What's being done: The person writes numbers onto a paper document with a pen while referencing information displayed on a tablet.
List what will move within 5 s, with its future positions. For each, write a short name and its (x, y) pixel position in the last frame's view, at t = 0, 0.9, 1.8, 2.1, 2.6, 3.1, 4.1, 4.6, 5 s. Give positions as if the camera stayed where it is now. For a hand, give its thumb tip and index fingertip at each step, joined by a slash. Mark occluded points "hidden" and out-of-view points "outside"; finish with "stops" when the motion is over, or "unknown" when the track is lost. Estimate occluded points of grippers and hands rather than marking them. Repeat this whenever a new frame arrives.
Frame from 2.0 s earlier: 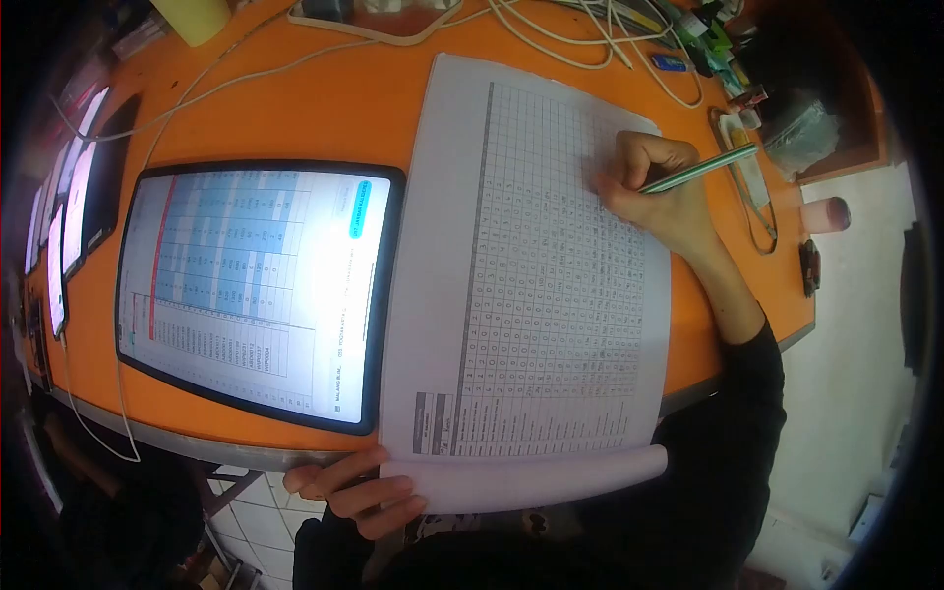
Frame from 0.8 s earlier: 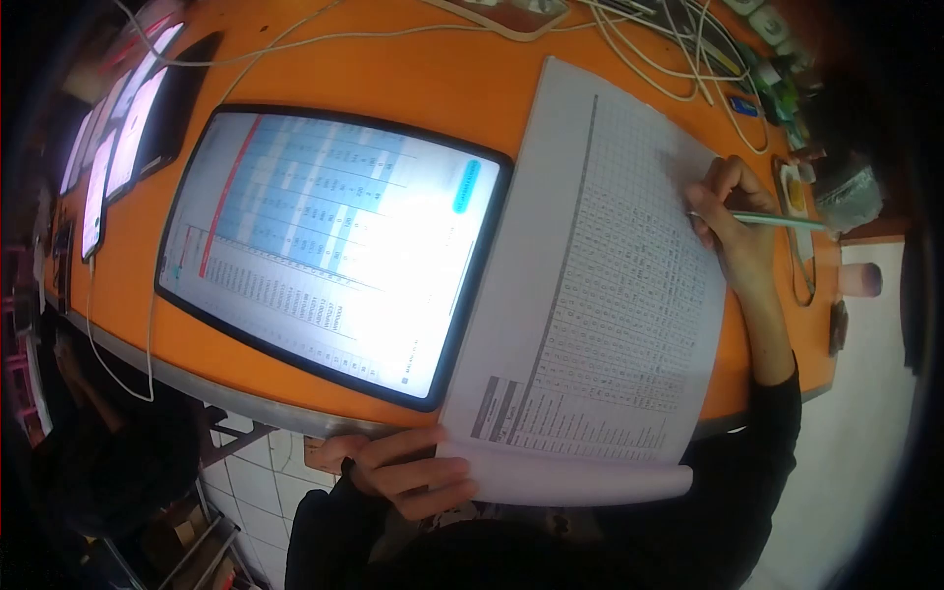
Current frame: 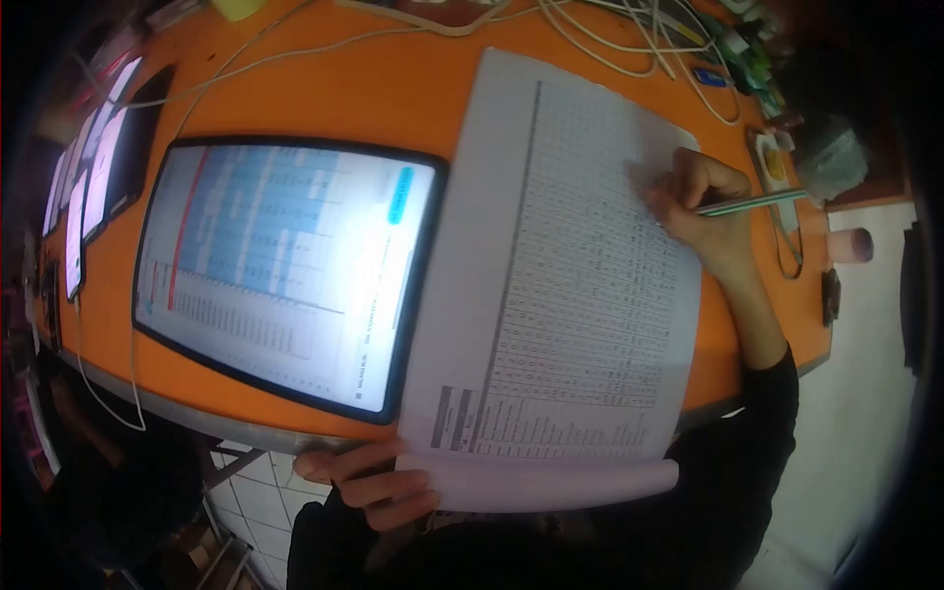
left hand: (475, 511)/(425, 501) (481, 493)/(422, 497) (483, 486)/(425, 498) (483, 482)/(425, 495) (478, 496)/(422, 500) (470, 486)/(422, 498) (478, 486)/(425, 497) (472, 493)/(420, 495) (471, 502)/(419, 501)
right hand: (654, 192)/(702, 212) (650, 198)/(698, 211) (656, 190)/(700, 211) (657, 197)/(703, 214) (657, 197)/(704, 213) (665, 192)/(708, 211) (670, 202)/(713, 220) stops

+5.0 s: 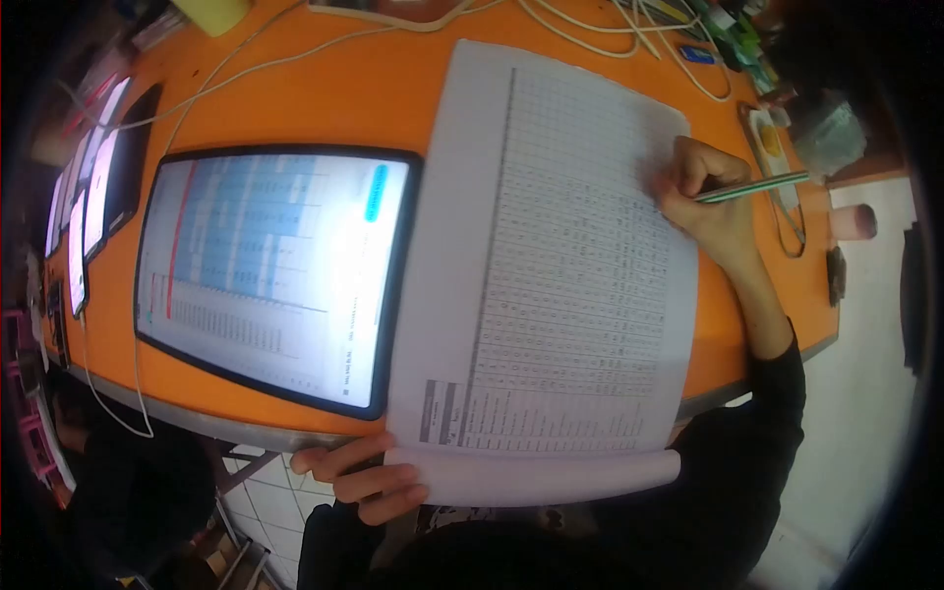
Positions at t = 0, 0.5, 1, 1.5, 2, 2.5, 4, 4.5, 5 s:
left hand: (462, 496)/(409, 495) (462, 486)/(412, 491) (468, 488)/(415, 489) (466, 489)/(409, 491) (450, 510)/(403, 492) (466, 479)/(413, 491) stops

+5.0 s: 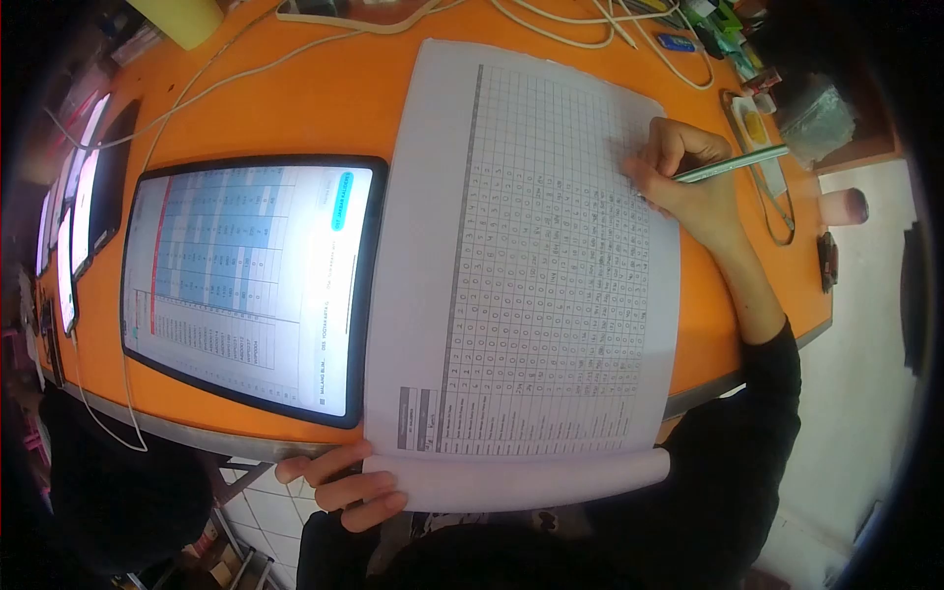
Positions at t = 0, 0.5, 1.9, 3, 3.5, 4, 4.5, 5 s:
green and white striped pen: (721, 167) (719, 165) (707, 178) (717, 156) (709, 153) (707, 151) (709, 150) (700, 143)
right hand: (631, 166)/(680, 179) (626, 166)/(676, 180) (610, 153)/(660, 164) (626, 156)/(676, 175) (613, 160)/(669, 173) (622, 157)/(665, 168) (611, 144)/(663, 161) (602, 158)/(658, 163)

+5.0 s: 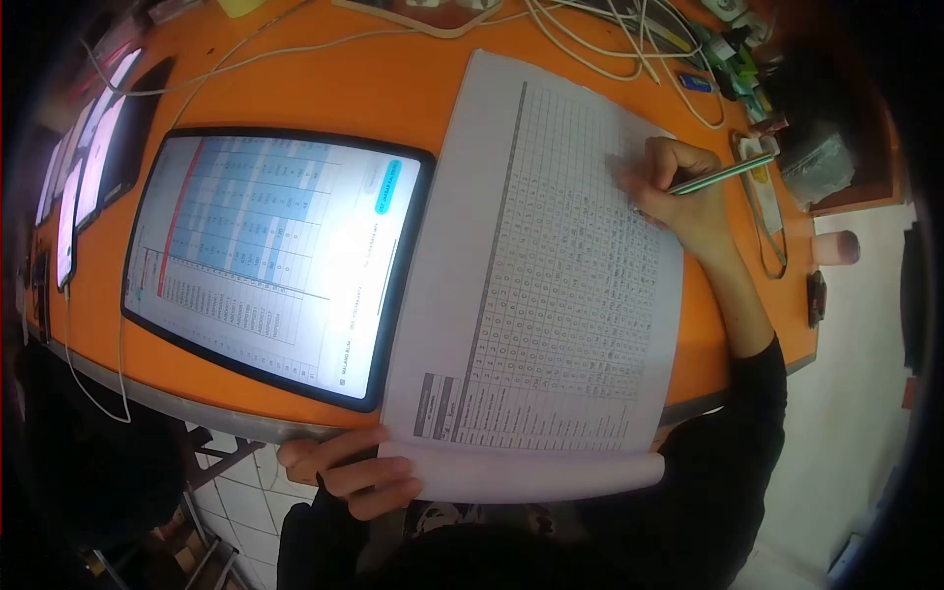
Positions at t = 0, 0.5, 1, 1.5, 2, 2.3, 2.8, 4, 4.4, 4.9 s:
green and white striped pen: (712, 177) (713, 179) (713, 179) (715, 180) (708, 196) (713, 179) (710, 177) stops
right hand: (625, 181)/(674, 191) (631, 181)/(674, 193) (627, 179)/(673, 193) (633, 170)/(676, 183) (611, 186)/(658, 190) (626, 182)/(671, 191) (620, 178)/(667, 193) (624, 174)/(665, 187) (606, 160)/(649, 165) (617, 173)/(665, 184)

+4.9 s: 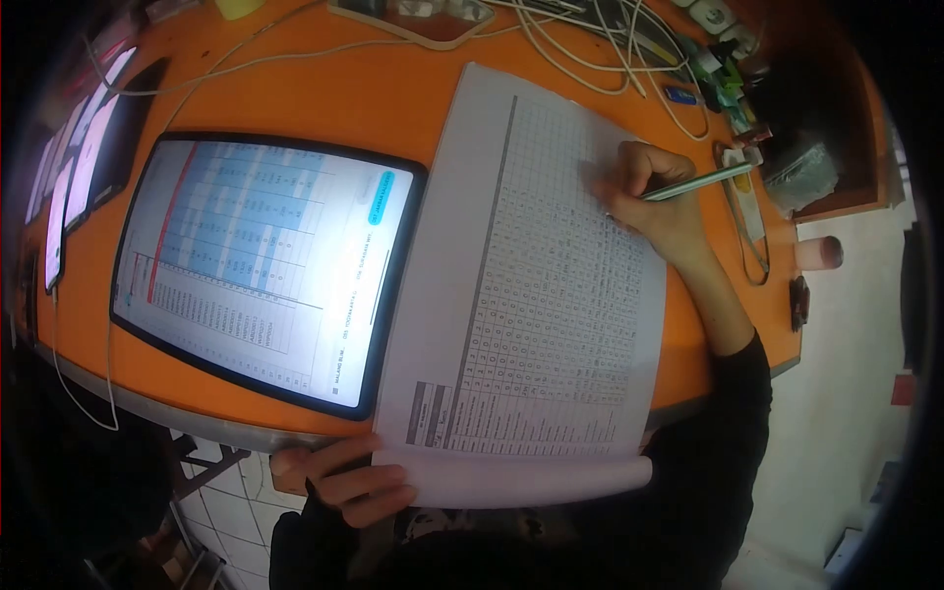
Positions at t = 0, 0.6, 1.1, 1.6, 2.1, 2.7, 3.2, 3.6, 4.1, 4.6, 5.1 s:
green and white striped pen: (689, 186) (688, 184) (687, 186) (693, 182) (679, 182) (670, 181) (675, 172) (676, 174) (670, 172) (667, 172) (663, 168)
right hand: (603, 186)/(650, 197) (600, 191)/(646, 203) (600, 189)/(647, 199) (605, 184)/(649, 196) (590, 186)/(635, 195) (572, 168)/(623, 177) (582, 184)/(633, 191) (584, 181)/(632, 191) (578, 181)/(626, 188) (582, 176)/(623, 185) (566, 174)/(616, 179)

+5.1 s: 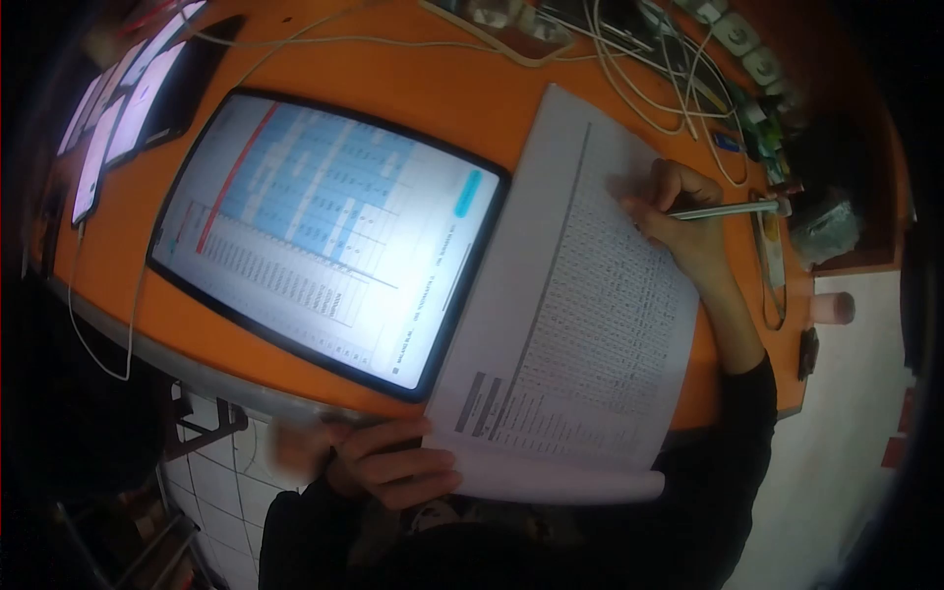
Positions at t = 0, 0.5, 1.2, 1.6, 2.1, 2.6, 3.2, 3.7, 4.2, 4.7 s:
green and white striped pen: (714, 211) (713, 204) (708, 199) (704, 199) (702, 191) (704, 197) (703, 197) (702, 195) (706, 192) (679, 179)
left hand: (474, 487)/(451, 483) (479, 484)/(447, 483) (470, 483)/(447, 482) (476, 479)/(448, 481) (472, 479)/(450, 482) (470, 485)/(451, 483) (470, 485)/(449, 486) (472, 485)/(450, 484) (455, 480)/(449, 475) (454, 480)/(450, 477)
right hand: (630, 203)/(673, 214) (628, 206)/(671, 218) (623, 203)/(667, 215) (625, 200)/(663, 209) (609, 177)/(643, 178) (616, 193)/(663, 205) (618, 197)/(662, 209) (620, 199)/(662, 209) (623, 180)/(662, 194) (580, 164)/(617, 171)

